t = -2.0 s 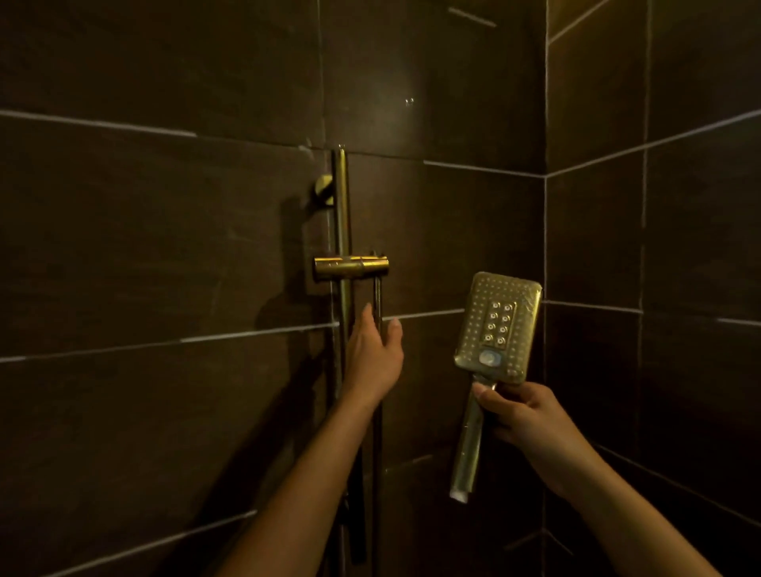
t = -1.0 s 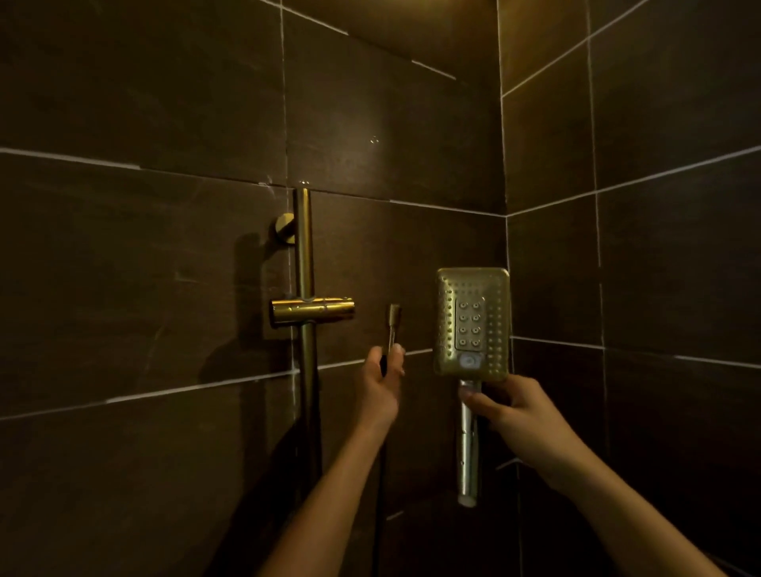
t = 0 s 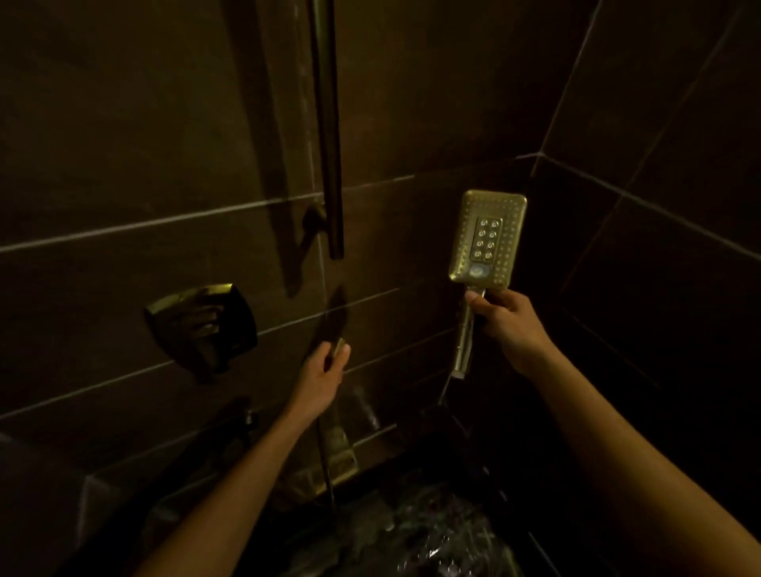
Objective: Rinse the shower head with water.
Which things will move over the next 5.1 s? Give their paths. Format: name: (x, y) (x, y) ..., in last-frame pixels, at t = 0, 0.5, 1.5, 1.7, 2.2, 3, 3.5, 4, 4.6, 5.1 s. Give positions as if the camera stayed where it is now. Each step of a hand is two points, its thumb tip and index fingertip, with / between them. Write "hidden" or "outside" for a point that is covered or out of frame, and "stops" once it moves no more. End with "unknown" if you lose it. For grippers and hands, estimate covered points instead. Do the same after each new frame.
rectangular metal shower head: (480, 265) (387, 319) (391, 336) (422, 354) (491, 357) (508, 353) (509, 348) (506, 345) (515, 344) (514, 334)
shower hose with metal connector: (334, 355) (232, 373) (279, 394) (352, 389) (464, 369) (487, 351) (492, 336) hidden hidden hidden
left hand: (351, 346)/(347, 360) (243, 365)/(241, 383) (295, 390)/(288, 413) (363, 384)/(354, 405) (466, 371)/(451, 373) (486, 353)/(476, 347) (491, 343)/(481, 338) (493, 342)/(480, 339) (521, 354)/(507, 348) (522, 345)/(507, 340)
right hand: (468, 293)/(464, 289) (382, 343)/(377, 345) (391, 361)/(381, 368) (418, 370)/(416, 379) (477, 368)/(476, 382) (502, 376)/(504, 386) (505, 375)/(500, 381) (498, 364)/(489, 376) (508, 364)/(501, 372) (508, 355)/(498, 366)

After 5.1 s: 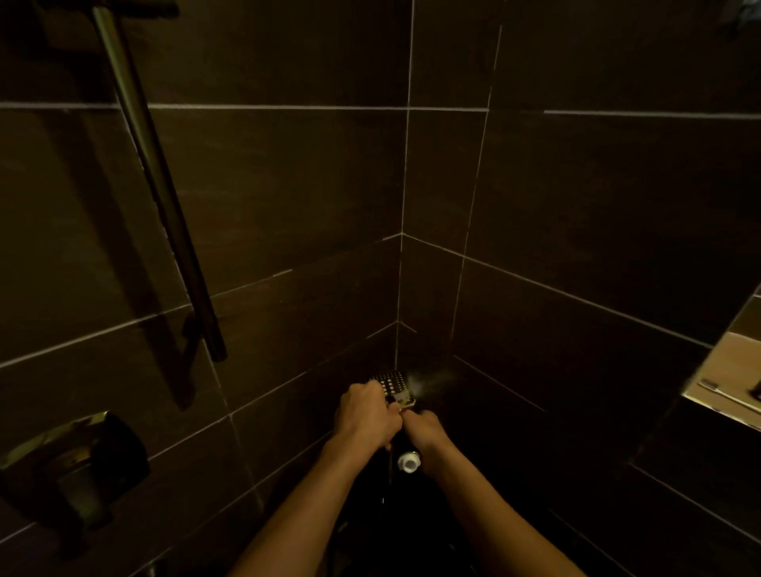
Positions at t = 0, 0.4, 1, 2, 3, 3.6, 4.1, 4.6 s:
rectangular metal shower head: (396, 394) (394, 390) (391, 388) (390, 378) (367, 363) (325, 332) (299, 320) (305, 316)
shower hose with metal connector: hidden (365, 381) hidden hidden (273, 415) (136, 483) (122, 492) (127, 494)
metal faucet lever: (84, 497) (84, 497) (84, 497) (84, 497) (84, 497) (84, 484) (81, 483) (84, 478)
left hand: (397, 403)/(385, 401) (364, 386)/(355, 384) (378, 393)/(369, 399) (376, 371)/(366, 373) (281, 413)/(269, 427) (145, 482)/(135, 493) (138, 488)/(116, 512) (139, 492)/(123, 509)
right hand: (393, 415)/(389, 428) (390, 412)/(391, 421) (393, 416)/(388, 425) (387, 401)/(381, 413) (368, 384)/(361, 390) (326, 352)/(317, 345) (298, 339)/(292, 332) (299, 336)/(299, 330)

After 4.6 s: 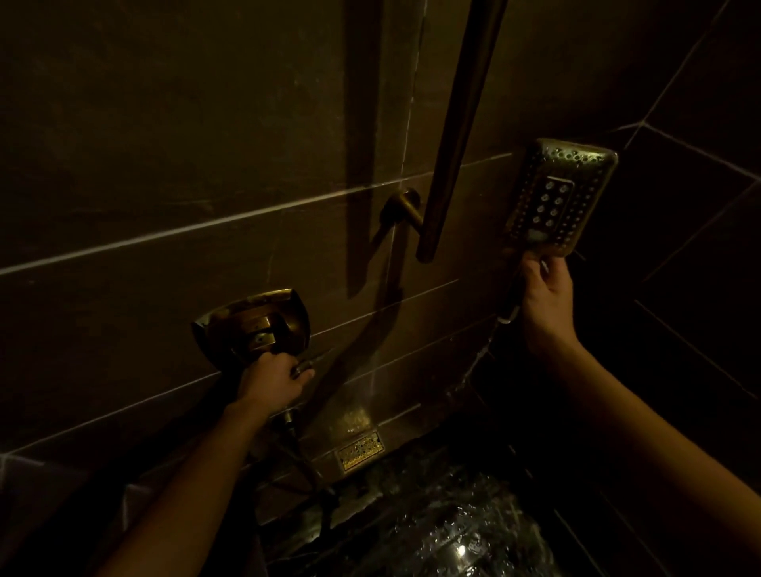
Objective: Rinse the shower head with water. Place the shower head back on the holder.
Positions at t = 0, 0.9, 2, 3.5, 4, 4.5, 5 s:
rectangular metal shower head: (543, 227) (636, 237) outside outside outside outside outside
shower hose with metal connector: (301, 369) (337, 367) outside outside outside outside outside
metal faucet lever: (265, 346) (270, 361) stops
left hand: (312, 370)/(297, 381) (344, 365)/(342, 380) outside outside outside outside outside
right hand: (531, 253)/(522, 243) (620, 262)/(609, 251) outside outside outside outside outside

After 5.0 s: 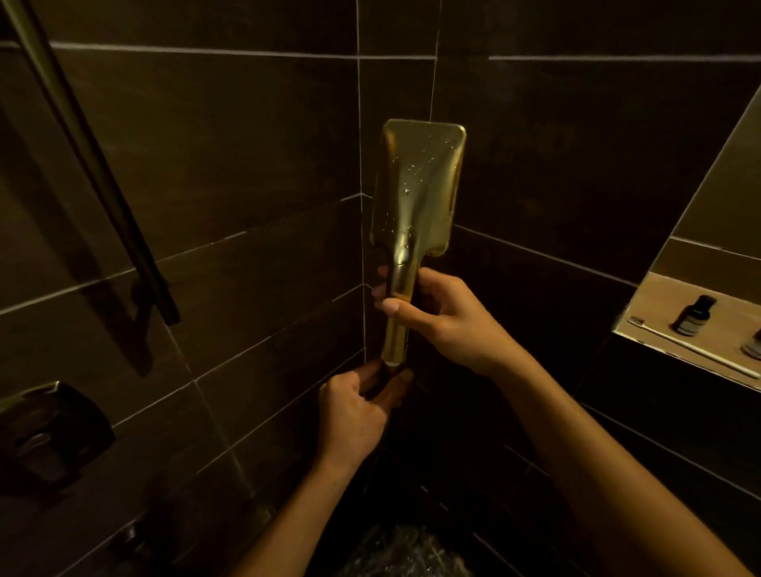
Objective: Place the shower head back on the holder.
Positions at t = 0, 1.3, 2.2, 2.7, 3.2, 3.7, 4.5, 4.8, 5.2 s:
rectangular metal shower head: (410, 226) (420, 246) (390, 241) (386, 247) (398, 244) (388, 244) (398, 238) (379, 234) (364, 237)
shower hose with metal connector: (389, 375) (384, 389) (387, 392) (388, 396) (382, 392) (372, 389) stops
left hand: (407, 377)/(402, 368) (398, 391)/(398, 386) (403, 394)/(403, 394) (401, 400)/(403, 398) (396, 397)/(395, 391) (387, 395)/(387, 383) (382, 389)/(384, 380) (386, 392)/(385, 382) (386, 395)/(385, 382)
right hand: (387, 302)/(381, 276) (389, 326)/(385, 296) (391, 322)/(376, 291) (390, 334)/(381, 291) (386, 332)/(375, 300) (376, 325)/(362, 300) (378, 325)/(362, 286) (367, 322)/(359, 296) (367, 334)/(361, 289)

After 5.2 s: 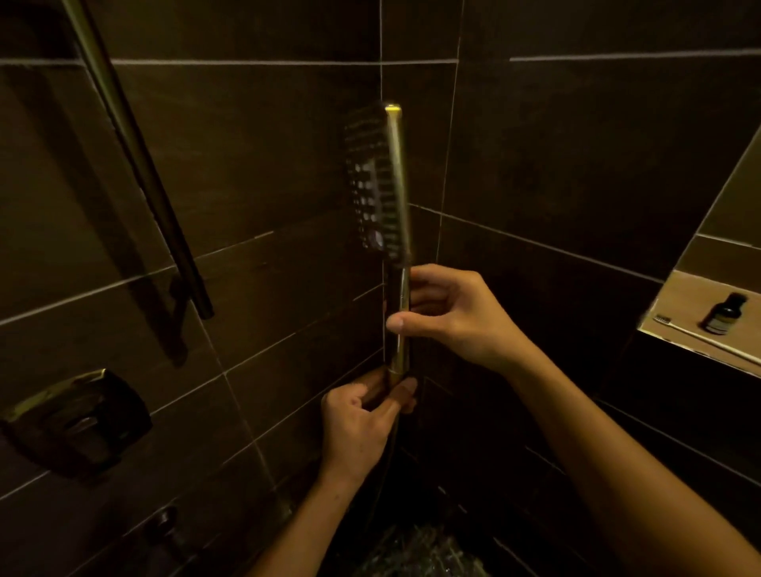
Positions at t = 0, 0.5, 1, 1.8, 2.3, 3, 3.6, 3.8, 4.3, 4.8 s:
rectangular metal shower head: (391, 231) (385, 233) (403, 234) (421, 233) (416, 228) (379, 237) (406, 232) (417, 231) (434, 236) (425, 236)
shower hose with metal connector: (396, 381) (397, 387) (393, 384) (388, 384) (386, 378) (383, 384) (388, 386) (392, 382) (393, 385) (409, 398)
left hand: (411, 382)/(411, 369) (413, 389)/(410, 378) (410, 388)/(406, 375) (403, 385)/(398, 374) (401, 382)/(395, 367) (400, 386)/(390, 372) (406, 387)/(397, 375) (408, 386)/(403, 372) (409, 386)/(402, 372) (425, 399)/(424, 394)
right hand: (394, 322)/(388, 280) (392, 320)/(384, 292) (391, 317)/(385, 292) (386, 315)/(377, 276) (386, 312)/(377, 279) (381, 325)/(379, 295) (381, 320)/(385, 292) (401, 324)/(377, 284) (398, 333)/(382, 289) (391, 317)/(394, 320)

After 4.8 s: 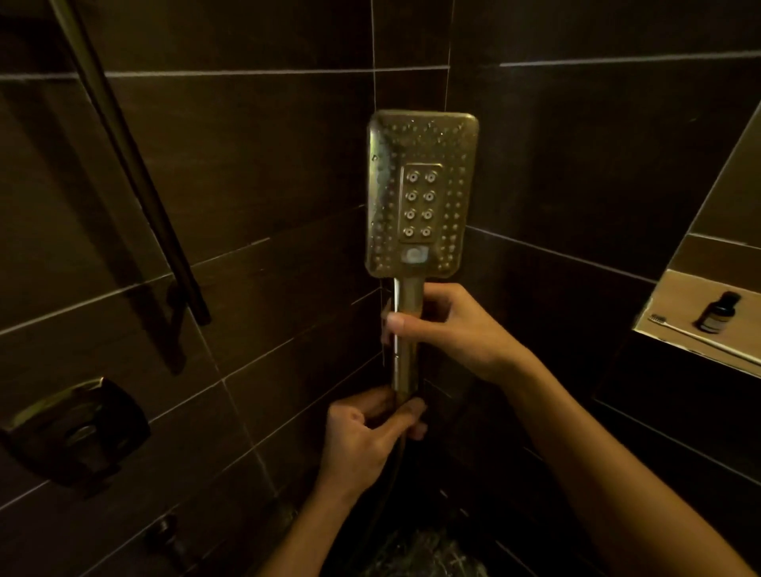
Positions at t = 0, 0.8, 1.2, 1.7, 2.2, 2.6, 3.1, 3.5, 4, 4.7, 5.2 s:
rectangular metal shower head: (415, 242) (425, 229) (383, 259) (332, 253) (349, 319) (373, 341) (377, 369) (373, 370) (371, 358) (360, 372) (372, 338)
shower hose with metal connector: (403, 402) (405, 395) (380, 384) (329, 396) (353, 423) (354, 441) (363, 469) (369, 479) (354, 463) (386, 478) (302, 473)
left hand: (419, 404)/(417, 398) (460, 403)/(433, 438) (403, 384)/(402, 377) (322, 390)/(330, 398) (94, 457)/(78, 458) (105, 469)/(92, 460) (104, 475)/(94, 461) (108, 477)/(88, 463) (111, 473)/(89, 462) (115, 476)/(92, 465) (119, 474)/(109, 471)
right hand: (383, 322)/(386, 325) (369, 287)/(399, 319) (361, 292)/(363, 318) (308, 285)/(320, 304) (340, 334)/(344, 339) (358, 357)/(367, 364) (363, 388)/(374, 390) (361, 392)/(375, 389) (360, 376)/(370, 376) (357, 395)/(376, 387) (354, 361)/(364, 359)

